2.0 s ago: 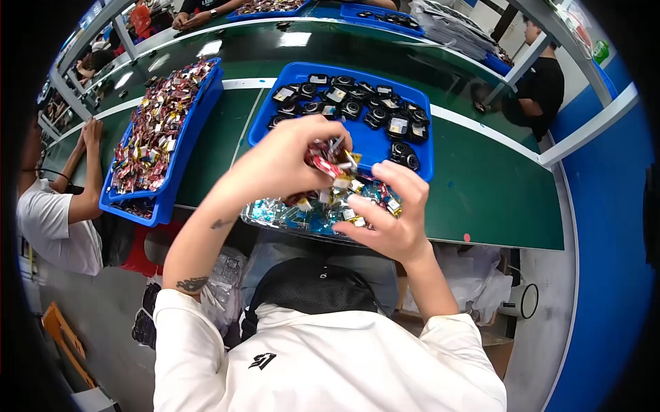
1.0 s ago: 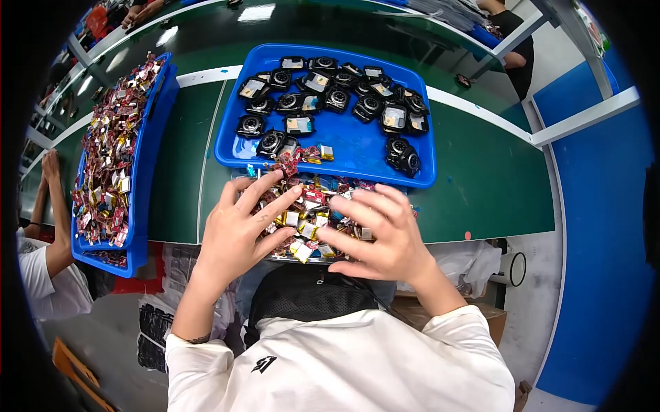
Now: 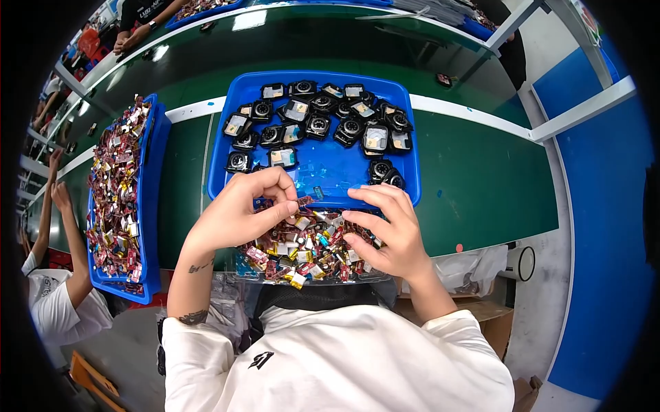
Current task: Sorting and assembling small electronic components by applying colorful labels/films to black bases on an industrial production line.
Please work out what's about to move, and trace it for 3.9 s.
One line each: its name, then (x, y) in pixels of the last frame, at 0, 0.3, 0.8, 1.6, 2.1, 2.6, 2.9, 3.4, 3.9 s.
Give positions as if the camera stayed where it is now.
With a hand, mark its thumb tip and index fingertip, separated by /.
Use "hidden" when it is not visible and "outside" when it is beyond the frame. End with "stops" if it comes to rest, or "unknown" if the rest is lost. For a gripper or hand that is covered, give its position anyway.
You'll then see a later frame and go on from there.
red circuit board with battery: (303, 202) (347, 165) (359, 75) (344, 61) (343, 56) (317, 59) (317, 67) (318, 74) (271, 43)
left hand: (293, 206)/(288, 202) (328, 175)/(320, 165) (335, 90)/(335, 85) (323, 78)/(319, 69) (324, 75)/(311, 66) (331, 80)/(329, 75) (339, 94)/(337, 85) (335, 98)/(333, 91) (293, 54)/(291, 54)
right hand: (351, 236)/(352, 216) (374, 169)/(365, 123) (370, 85)/(362, 70) (360, 69)/(356, 59) (371, 76)/(360, 60) (369, 63)/(361, 53) (371, 86)/(353, 80) (348, 91)/(354, 94) (348, 136)/(342, 119)

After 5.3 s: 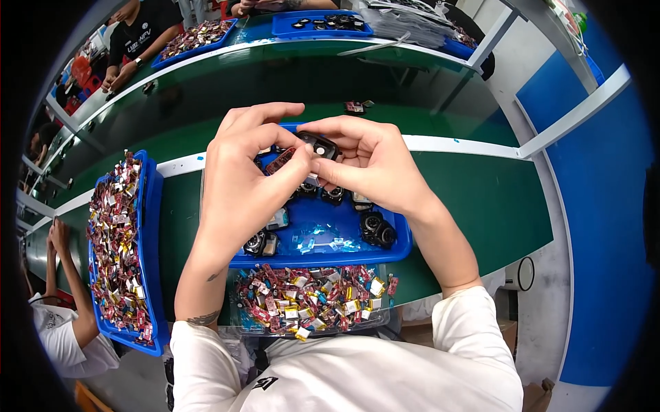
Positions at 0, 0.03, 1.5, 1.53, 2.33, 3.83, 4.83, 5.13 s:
red circuit board with battery: (280, 161) (281, 160) (326, 132) (326, 132) (330, 128) (302, 110) (291, 119) (281, 128)
black plastic camera housing: (319, 147) (320, 147) (339, 128) (340, 127) (338, 128) (297, 112) (290, 122) (283, 131)
left hand: (301, 151)/(297, 147) (302, 151)/(298, 146) (317, 145)/(317, 152) (316, 145)/(317, 152) (319, 143)/(322, 151) (302, 120)/(286, 108) (313, 135)/(309, 117) (302, 175)/(288, 171)
right hand: (314, 164)/(302, 134) (314, 164)/(302, 134) (345, 128)/(335, 102) (345, 131)/(334, 104) (341, 135)/(337, 105) (388, 110)/(382, 91) (300, 272)/(302, 259) (310, 263)/(304, 259)

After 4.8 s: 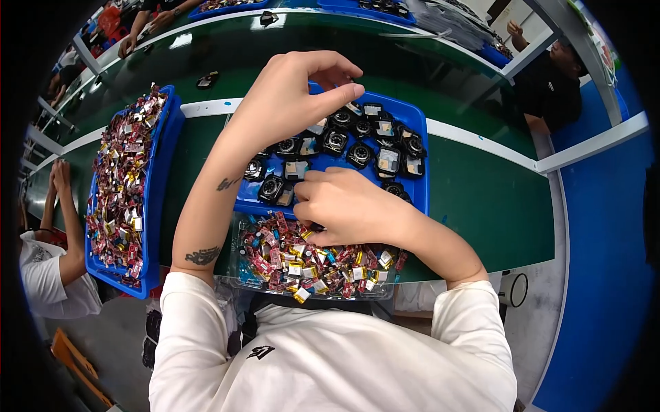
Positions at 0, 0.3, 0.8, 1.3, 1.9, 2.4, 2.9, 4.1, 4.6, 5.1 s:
red circuit board with battery: (274, 72) (222, 73) stops
black plastic camera housing: (271, 75) (222, 76) stops
red circuit board with battery: (311, 227) (325, 207) (359, 146) (362, 132) (353, 110) (349, 99) (351, 100) (334, 112) (308, 92) (307, 100)
black plastic camera housing: (360, 154) (360, 154) (360, 154) (360, 154) (360, 154) (360, 154) (360, 154) (360, 154) (360, 156) (370, 98)
left hand: (355, 91)/(353, 75) (344, 118)/(330, 113) (346, 137)/(347, 133) (343, 130)/(336, 128) (341, 96)/(331, 103) (343, 88)/(328, 91) (344, 85)/(341, 83) (360, 122)/(356, 125) (345, 100)/(342, 106) (340, 106)/(337, 109)
right hand: (312, 229)/(316, 215) (332, 212)/(326, 207) (367, 148)/(391, 113) (375, 137)/(386, 118) (368, 114)/(378, 107) (375, 123)/(374, 99) (380, 105)/(371, 96) (380, 112)/(378, 109) (368, 167)/(355, 135) (372, 88)/(358, 80)

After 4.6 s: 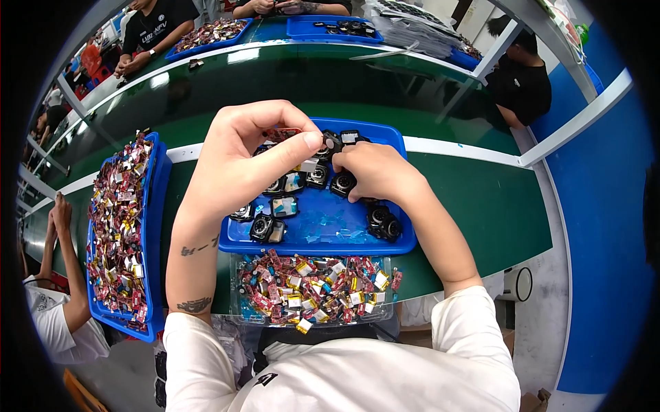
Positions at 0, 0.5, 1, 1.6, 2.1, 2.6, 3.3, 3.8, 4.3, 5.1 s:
red circuit board with battery: (283, 135) (284, 141) (288, 145) (289, 146) (298, 151) (326, 136) (337, 124) (302, 95) (297, 97) (274, 106)
black plastic camera housing: (343, 183) (345, 128) (332, 137) (329, 141) (334, 143) (339, 130) (348, 128) (297, 94) (293, 97) (273, 110)
red circuit board with battery: hidden hidden hidden hidden hidden hidden hidden hidden (278, 260) (311, 185)
left hand: (317, 139)/(316, 143) (315, 143)/(313, 145) (312, 139)/(312, 135) (313, 140)/(310, 135) (318, 144)/(313, 137) (310, 148)/(309, 137) (328, 129)/(321, 119) (302, 93)/(287, 94) (326, 102)/(316, 98) (298, 187)/(290, 189)
right hand: (353, 193)/(336, 164) (345, 118)/(331, 111) (326, 148)/(320, 120) (324, 148)/(317, 123) (333, 139)/(321, 122) (346, 129)/(339, 110) (345, 132)/(345, 111) (374, 126)/(370, 109) (288, 269)/(288, 242) (324, 189)/(321, 173)

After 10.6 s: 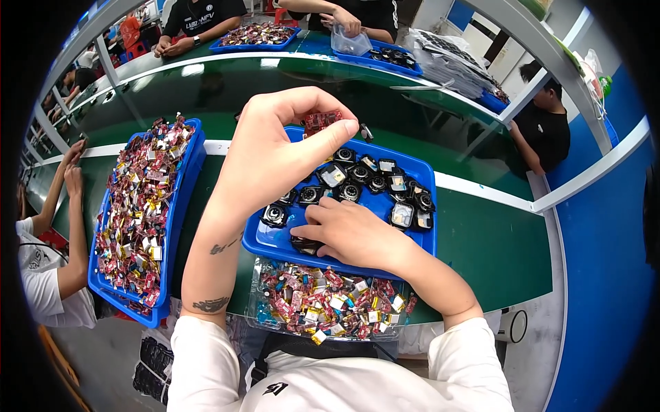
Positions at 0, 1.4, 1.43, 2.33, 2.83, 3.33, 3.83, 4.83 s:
red circuit board with battery: (322, 122) (325, 154) (325, 154) (326, 153) (370, 145) (379, 159) (371, 169) (378, 142)
black plastic camera housing: (304, 242) (362, 152) (362, 152) (370, 153) (389, 150) (398, 154) (385, 156) (379, 145)
black camera housing with silver screen: (320, 250) (353, 249) stops
left hand: (352, 128)/(346, 124) (352, 149)/(352, 146) (352, 148)/(351, 146) (355, 145)/(353, 145) (371, 152)/(371, 140) (377, 165)/(375, 165) (370, 155)/(355, 148) (290, 75)/(290, 86)
right hand: (325, 250)/(297, 230) (364, 162)/(367, 137) (364, 162)/(367, 137) (374, 154)/(373, 143) (394, 147)/(397, 138) (395, 150)/(400, 139) (385, 156)/(393, 142) (375, 175)/(381, 171)

